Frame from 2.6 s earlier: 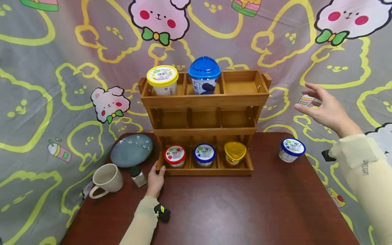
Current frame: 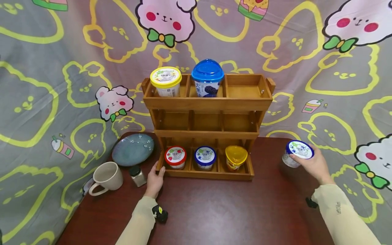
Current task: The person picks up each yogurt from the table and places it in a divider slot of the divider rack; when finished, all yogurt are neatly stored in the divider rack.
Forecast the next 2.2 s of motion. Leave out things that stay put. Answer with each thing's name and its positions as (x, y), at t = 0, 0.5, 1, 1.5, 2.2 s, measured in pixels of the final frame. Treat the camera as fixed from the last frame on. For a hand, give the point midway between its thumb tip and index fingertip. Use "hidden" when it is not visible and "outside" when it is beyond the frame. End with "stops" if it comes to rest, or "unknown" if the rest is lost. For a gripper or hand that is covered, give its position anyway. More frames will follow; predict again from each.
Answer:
white yogurt cup with dark blue rimmed lid: (298, 153) (311, 121) (306, 76) (264, 71) (250, 83)
right hand: (302, 150) (316, 117) (313, 70) (268, 64) (253, 76)

